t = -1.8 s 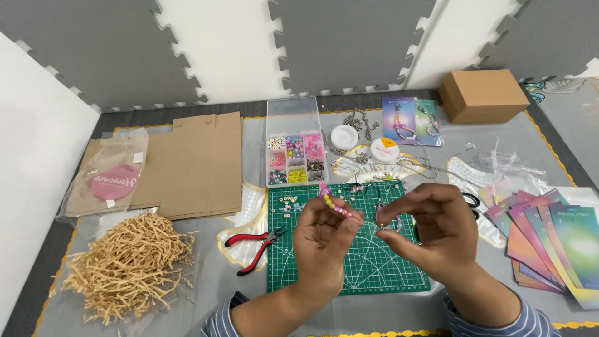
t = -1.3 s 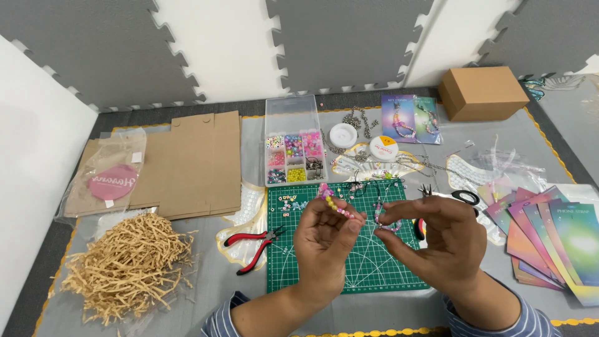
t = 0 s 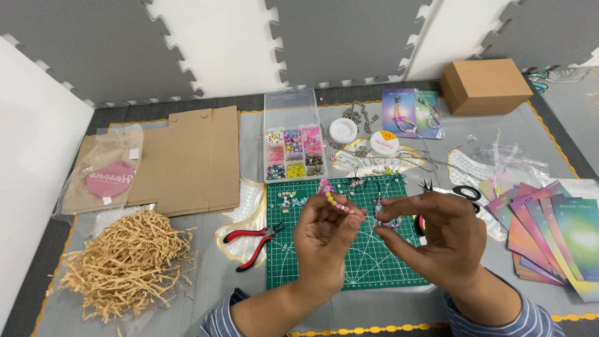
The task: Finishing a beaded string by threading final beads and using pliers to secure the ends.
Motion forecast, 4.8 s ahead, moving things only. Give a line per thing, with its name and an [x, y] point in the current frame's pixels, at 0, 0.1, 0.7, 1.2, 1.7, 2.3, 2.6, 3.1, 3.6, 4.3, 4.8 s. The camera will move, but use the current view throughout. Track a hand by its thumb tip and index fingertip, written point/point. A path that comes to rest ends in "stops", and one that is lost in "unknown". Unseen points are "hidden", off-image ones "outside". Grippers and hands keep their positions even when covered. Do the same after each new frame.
colorful beaded string: [334, 203] [334, 204] [331, 201] [330, 202] [331, 203] [332, 201] [335, 200] [344, 198] [346, 197] [358, 193] [372, 201]
tiny silver end bead: [379, 224] [380, 226] [378, 218] [377, 218] [376, 218] [372, 217] [369, 213] hidden hidden hidden hidden
left hand: [355, 219]/[344, 205] [356, 220]/[344, 206] [353, 217]/[341, 203] [353, 219]/[341, 205] [355, 220]/[341, 205] [354, 217]/[342, 204] [357, 216]/[346, 202] [363, 212]/[348, 201] [364, 212]/[351, 200] [356, 189]/[360, 194] [375, 203]/[370, 193]
right hand: [378, 235]/[414, 203] [381, 240]/[413, 198] [377, 227]/[399, 183] [378, 229]/[401, 183] [379, 230]/[405, 185] [373, 229]/[408, 191] [374, 228]/[409, 194] [371, 213]/[387, 197] [377, 210]/[391, 179] [387, 190]/[380, 168] [384, 193]/[385, 177]

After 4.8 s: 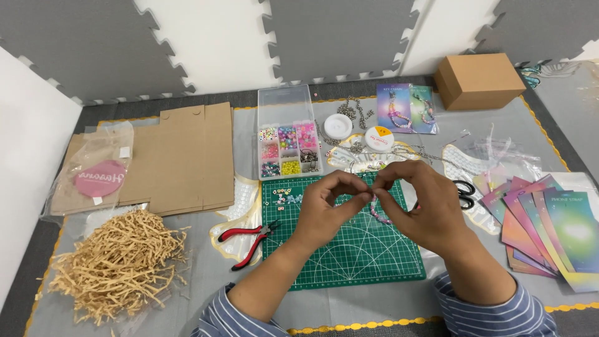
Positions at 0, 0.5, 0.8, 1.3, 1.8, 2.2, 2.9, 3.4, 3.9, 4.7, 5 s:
colorful beaded string: [369, 197] [370, 208] [366, 220] [353, 215] [363, 212] [378, 202] [363, 205] [341, 239] [335, 242] [319, 242] [327, 233]
left hand: [372, 199]/[367, 188] [372, 202]/[374, 190] [373, 202]/[371, 192] [363, 197]/[364, 188] [367, 205]/[389, 195] [354, 197]/[381, 204] [335, 231]/[344, 223] [301, 245]/[312, 236] [288, 247]/[300, 235] [366, 250]/[370, 245] [357, 226]/[363, 219]
right hand: [381, 188]/[382, 172] [381, 191]/[392, 180] [381, 190]/[394, 183] [380, 188]/[395, 187] [387, 180]/[402, 176] [414, 159]/[428, 153] [403, 181]/[403, 172] [386, 237]/[383, 228] [386, 240]/[382, 229] [368, 232]/[368, 214] [369, 219]/[369, 203]

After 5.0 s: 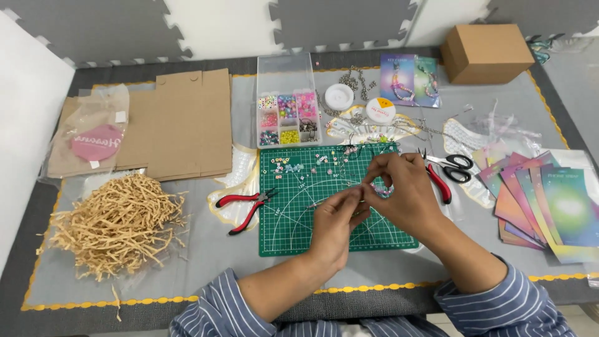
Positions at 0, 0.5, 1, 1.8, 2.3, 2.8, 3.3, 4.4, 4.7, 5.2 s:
colorful beaded string: [328, 199] [348, 165] [352, 162] [345, 158] [343, 152] [336, 150] [340, 151] [345, 186] stops
left hand: [358, 194]/[364, 187] [352, 169]/[355, 164] [354, 170]/[358, 165] [349, 163]/[349, 160] [352, 162]/[349, 154] [346, 161]/[343, 153] [352, 165]/[349, 154] [342, 179]/[339, 131] [343, 175]/[339, 127] [339, 181]/[334, 122]
right hand: [370, 187]/[371, 170] [365, 177]/[366, 168] [362, 168]/[364, 161] [360, 168]/[362, 166] [359, 171]/[359, 177] [355, 167]/[354, 175] [357, 166]/[360, 174] [352, 182]/[362, 186] [356, 177]/[368, 179] [353, 184]/[367, 194]

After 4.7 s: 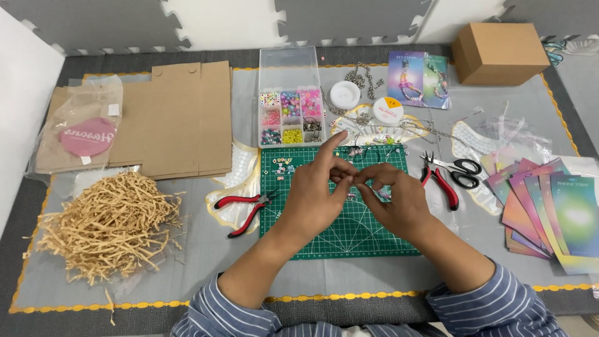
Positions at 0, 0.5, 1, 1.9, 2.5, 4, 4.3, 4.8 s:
colorful beaded string: [351, 196] [353, 195] [354, 210] [371, 210] [373, 215] [370, 208] [372, 202] [375, 204]
left hand: [348, 182]/[347, 131] [344, 189]/[342, 128] [351, 194]/[351, 127] [364, 202]/[368, 135] [366, 202]/[386, 156] [363, 191]/[364, 157] [365, 195]/[363, 158] [369, 200]/[366, 161]
right hand: [362, 183]/[374, 186] [358, 192]/[373, 203] [366, 198]/[385, 194] [378, 203]/[398, 188] [378, 199]/[385, 193] [371, 197]/[376, 189] [377, 194]/[374, 191] [378, 198]/[377, 201]

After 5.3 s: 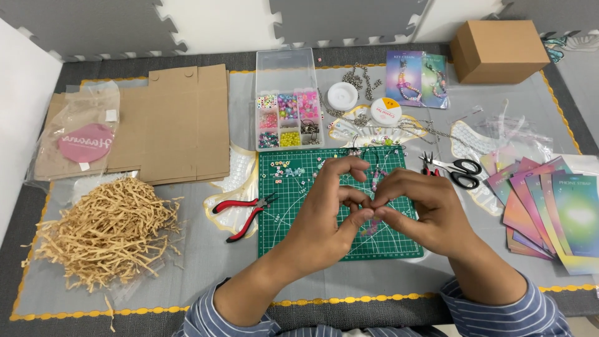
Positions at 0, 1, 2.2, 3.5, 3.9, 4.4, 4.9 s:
colorful beaded string: [371, 227] [368, 213] [371, 209] [373, 201] [378, 212] [357, 220] [356, 207]
left hand: [364, 210]/[367, 165] [373, 213]/[372, 171] [368, 208]/[359, 167] [369, 203]/[369, 172] [371, 202]/[378, 182] [378, 199]/[374, 186] [373, 202]/[356, 162]
right hand: [376, 208]/[373, 209] [379, 212]/[382, 210] [378, 204]/[376, 203] [381, 199]/[377, 203] [383, 200]/[376, 211] [384, 195]/[377, 203] [384, 193]/[380, 195]

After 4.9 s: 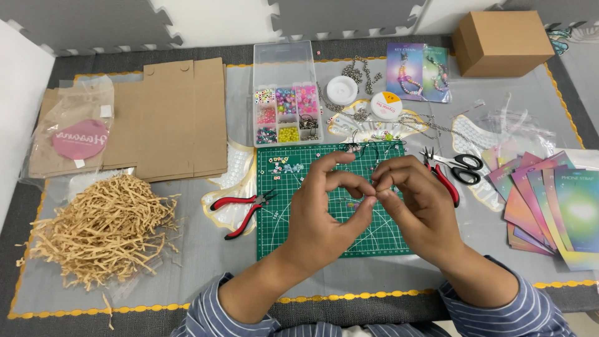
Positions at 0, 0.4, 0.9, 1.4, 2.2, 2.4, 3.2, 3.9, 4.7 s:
colorful beaded string: [355, 204] [353, 205] [368, 202] [374, 205] [355, 201] [357, 197] [361, 212] stops
red-handled round-nose pliers: [433, 168] [433, 168] [433, 168] [433, 168] [431, 171] [427, 179] [414, 235] [415, 225] [414, 222]
left hand: [372, 199]/[354, 159] [366, 199]/[361, 165] [364, 201]/[355, 164] [371, 207]/[363, 165] [359, 195]/[349, 158] [358, 196]/[348, 156] [358, 210]/[348, 163] [362, 215]/[354, 167] [363, 217]/[357, 167]
right hand: [383, 190]/[380, 192] [376, 194]/[373, 193] [374, 197]/[374, 193] [377, 198]/[379, 203] [415, 190]/[441, 182] [416, 202]/[439, 176] [425, 240]/[431, 219] [426, 231]/[431, 212] [423, 234]/[427, 210]

